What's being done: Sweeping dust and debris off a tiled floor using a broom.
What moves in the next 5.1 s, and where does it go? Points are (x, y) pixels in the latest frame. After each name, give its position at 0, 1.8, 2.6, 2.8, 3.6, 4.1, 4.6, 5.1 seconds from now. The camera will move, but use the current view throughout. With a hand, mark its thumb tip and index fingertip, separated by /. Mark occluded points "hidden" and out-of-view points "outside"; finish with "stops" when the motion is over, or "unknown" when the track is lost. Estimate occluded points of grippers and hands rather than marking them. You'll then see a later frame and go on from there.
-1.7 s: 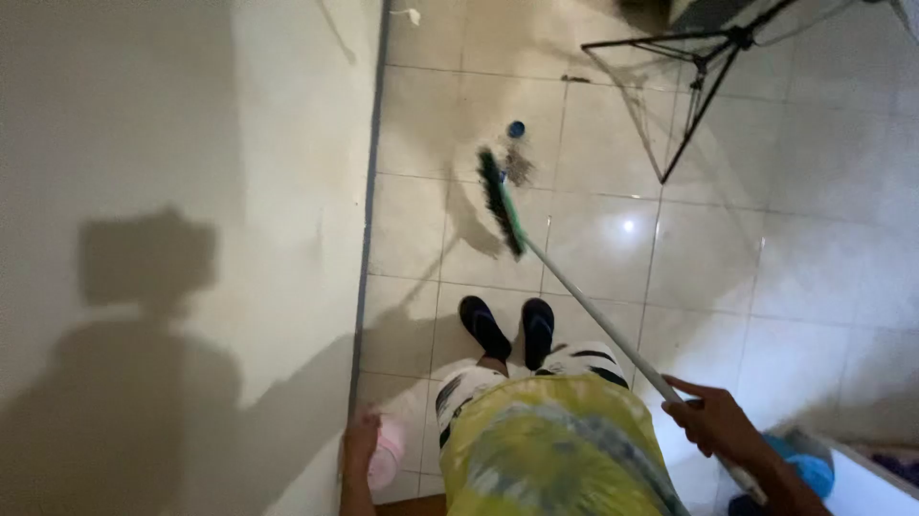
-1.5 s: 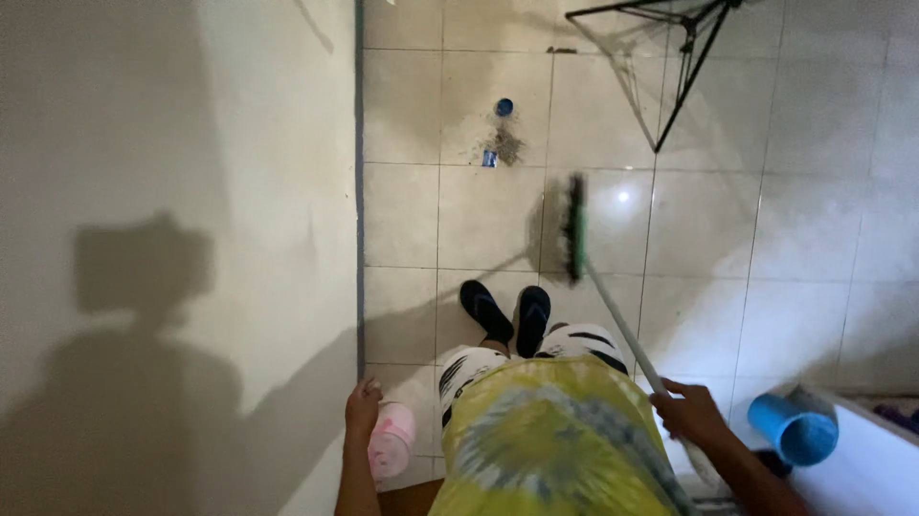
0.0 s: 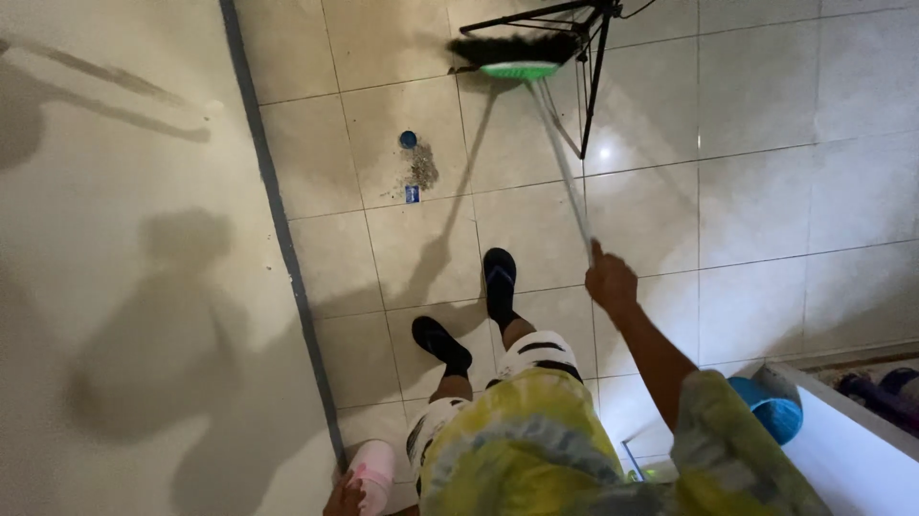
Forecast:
green broom with black bristles and white handle: (554, 146) (492, 199) (442, 191) (456, 195) (431, 238) (471, 317) (368, 237) (515, 242)
blue bottle cap: (408, 139) (408, 139) (408, 139) (408, 139) (408, 139) (408, 139) (297, 182) (339, 95)
pile of dust and dirt: (422, 168) (422, 168) (422, 168) (422, 168) (422, 168) (422, 168) (317, 210) (383, 142)
white cigarette: hidden hidden hidden (312, 448) (267, 478) (266, 448) (261, 440) (287, 431)
right hand: (591, 268)/(595, 239) (517, 294)/(528, 271) (464, 268)/(468, 273) (503, 295)/(512, 274) (456, 303)/(454, 303) (480, 368)/(481, 373) (408, 295)/(406, 296) (527, 312)/(526, 313)

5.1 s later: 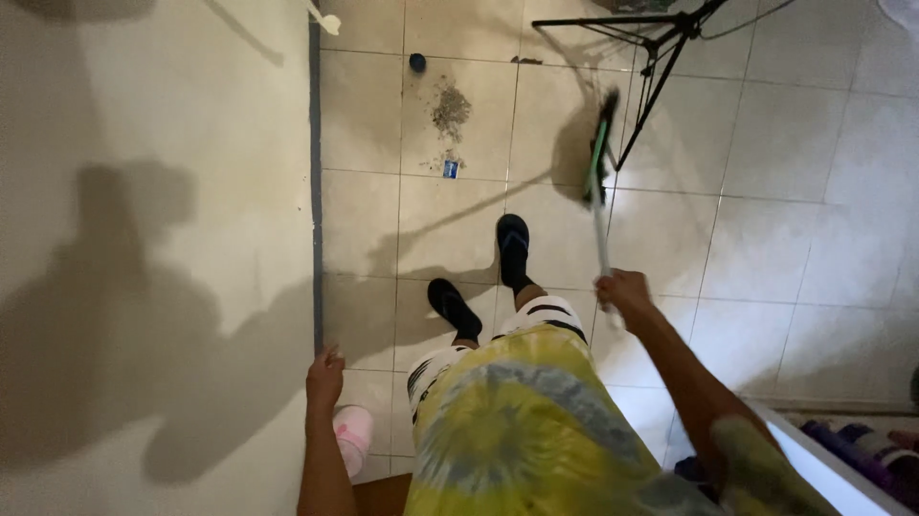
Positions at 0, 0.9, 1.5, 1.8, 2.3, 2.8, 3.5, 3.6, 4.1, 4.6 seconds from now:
green broom with black bristles and white handle: (597, 215) (599, 133) (521, 93) (499, 195) (486, 261) (498, 25) (493, 157) (518, 139) outside (424, 163)
white cigarette: (335, 357) (388, 322) (393, 369) (407, 393) (415, 406) (420, 338) (418, 301) (417, 304) (418, 312) (367, 275)
left hand: (342, 355)/(336, 343) (393, 317)/(383, 311) (400, 365)/(391, 356) (413, 388)/(405, 378) (419, 400)/(411, 393) (423, 331)/(413, 329) (424, 296)/(413, 295) (421, 296)/(410, 294) (421, 304)/(411, 303) (374, 274)/(365, 268)
right hand: (595, 282)/(594, 284) (621, 224)/(621, 214) (547, 173)/(544, 175) (575, 274)/(570, 273) (543, 239)/(538, 246) (562, 54)/(558, 47) (583, 148)/(573, 150) (594, 126)/(583, 130) (551, 19)/(547, 10) (504, 174)/(505, 189)

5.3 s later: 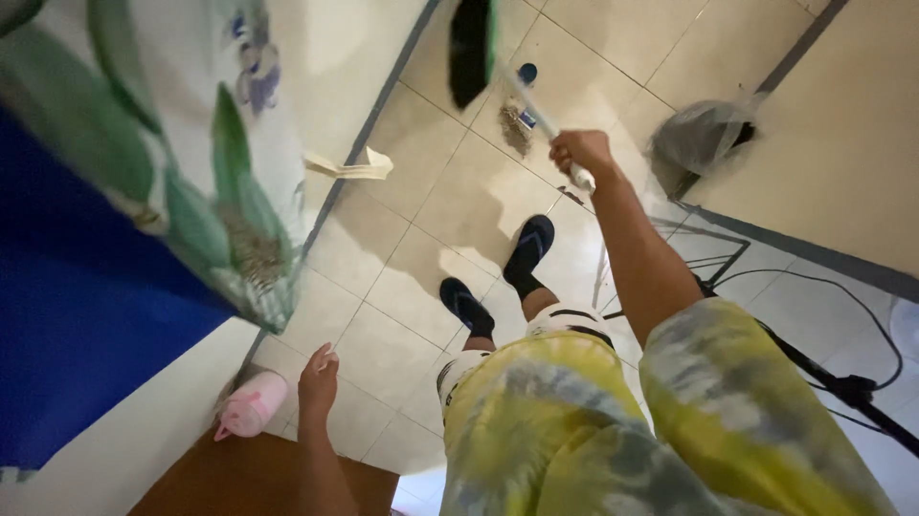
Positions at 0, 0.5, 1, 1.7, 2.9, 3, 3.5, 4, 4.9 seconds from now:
green broom with black bristles and white handle: (517, 89) (506, 156) (599, 99) (570, 276) (574, 96) (599, 109) (647, 134) (746, 78) (674, 48)
small blue and white wrapper: (527, 119) (527, 119) (527, 119) (527, 119) (599, 39) (615, 23) outside stops
pile of dust and dirt: (514, 129) (514, 129) (536, 126) (547, 77) (571, 41) (581, 38) outside stops
white cigarette: (329, 355) (356, 319) (353, 297) hidden hidden hidden (338, 226) (388, 208) (398, 168)
left hand: (336, 356)/(330, 344) (361, 318)/(355, 306) (359, 296)/(353, 282) (336, 206)/(339, 192) (322, 204)/(326, 187) (325, 205)/(329, 188) (347, 227)/(344, 214) (396, 208)/(389, 197) (401, 173)/(399, 159)
right hand: (555, 141)/(549, 144) (578, 228)/(569, 236) (636, 153)/(629, 160) (563, 405)/(577, 382) (548, 162)/(544, 163) (572, 182)/(569, 188) (621, 188)/(617, 188) (726, 179)/(703, 192) (627, 176)/(635, 159)

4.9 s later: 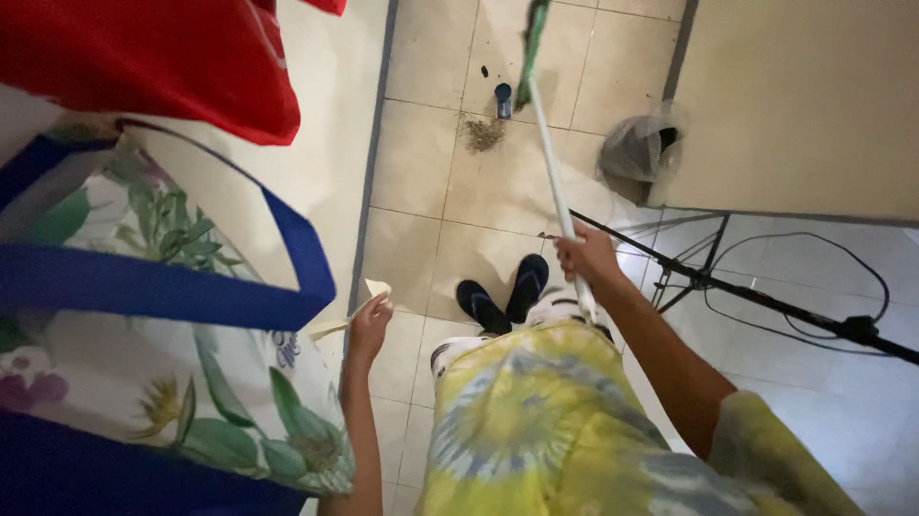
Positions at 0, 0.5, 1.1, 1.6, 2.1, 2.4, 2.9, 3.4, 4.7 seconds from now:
green broom with black bristles and white handle: (547, 146) (454, 252) (568, 45) (541, 133) (575, 32) (522, 55) (454, 235) (478, 2) outside
blue bottle cap: (503, 92) (503, 92) (522, 35) (533, 9) stops
pile of dust and dirt: (482, 135) (482, 135) (482, 135) (482, 135) (482, 135) (482, 135) (482, 135) (482, 135) outside
white cigarette: (385, 302) (384, 299) (411, 263) (417, 244) (407, 243) (404, 232) (400, 214) (396, 196) (414, 100)
left hand: (389, 306)/(383, 294) (393, 297)/(386, 289) (419, 261)/(409, 254) (424, 245)/(413, 236) (416, 243)/(403, 233) (395, 243)/(383, 229) (385, 224)/(375, 213) (407, 190)/(395, 185) (422, 93)/(412, 93)
right hand: (558, 246)/(560, 228) (535, 282)/(535, 283) (615, 93)/(613, 89) (624, 175)/(616, 168) (622, 92)/(616, 88) (571, 132)/(569, 136) (509, 230)/(512, 242) (546, 12)/(542, 23) outside

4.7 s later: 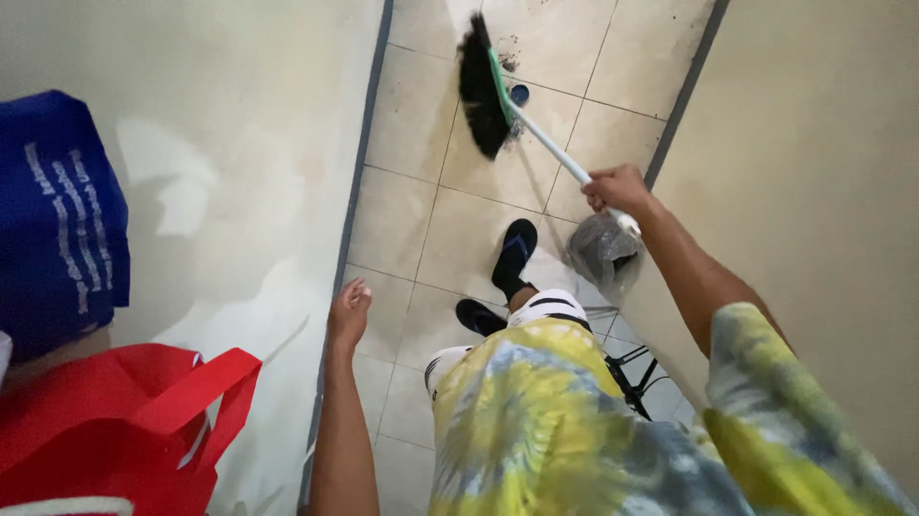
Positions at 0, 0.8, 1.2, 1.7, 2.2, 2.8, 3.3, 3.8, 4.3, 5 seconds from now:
green broom with black bristles and white handle: (534, 129) (532, 215) (565, 125) (547, 276) (552, 172) (582, 173) (617, 195) (642, 151) (637, 62) outside
blue bottle cap: (518, 95) (518, 95) (577, 50) (567, 54) stops
pile of dust and dirt: (510, 132) (525, 91) (560, 30) (542, 46) stops
white cigarette: (362, 291) (363, 235) (371, 191) (360, 168) (340, 158) (333, 158) (342, 156) (352, 129) (356, 129) (373, 147)
left hand: (369, 289)/(363, 276) (373, 239)/(366, 220) (377, 196)/(376, 180) (367, 172)/(371, 159) (348, 163)/(354, 150) (341, 163)/(345, 149) (351, 161)/(353, 149) (359, 136)/(361, 122) (366, 131)/(363, 118) (385, 145)/(377, 134)
right hand: (586, 191)/(585, 181) (583, 267)/(581, 254) (583, 237)/(593, 215) (516, 389)/(536, 372) (523, 243)/(519, 244) (544, 229)/(540, 229) (553, 273)/(562, 272) (597, 248)/(610, 238) (617, 158)/(616, 160) (722, 88)/(717, 83)

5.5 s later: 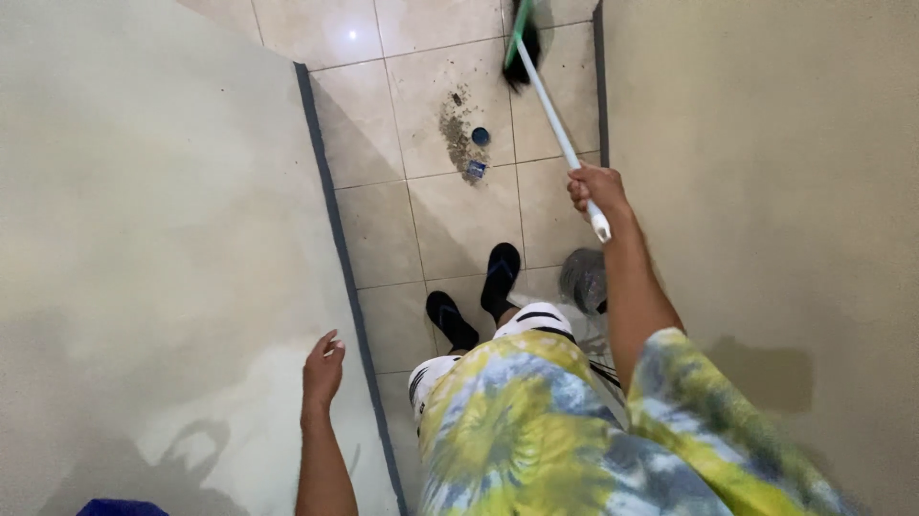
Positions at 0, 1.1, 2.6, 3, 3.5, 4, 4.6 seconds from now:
green broom with black bristles and white handle: (544, 100) (567, 211) (410, 182) (491, 182) (520, 100) (608, 45) outside
blue bottle cap: (480, 136) (480, 136) (460, 99) (454, 58) stops
pile of dust and dirt: (457, 138) (457, 138) (447, 117) (449, 109) stops
white cigarette: (335, 344) (303, 310) (252, 310) (266, 296) (284, 296) (328, 260) (317, 311)
left hand: (342, 344)/(336, 332) (308, 312)/(307, 298) (260, 309)/(265, 293) (271, 299)/(273, 283) (292, 293)/(287, 280) (336, 255)/(330, 246) (326, 304)/(319, 294)
right hand: (572, 175)/(576, 170) (573, 342)/(590, 316) (402, 239)/(399, 240) (509, 281)/(510, 272) (525, 145)/(519, 148) (615, 171)/(619, 157) (543, 52)/(544, 50)

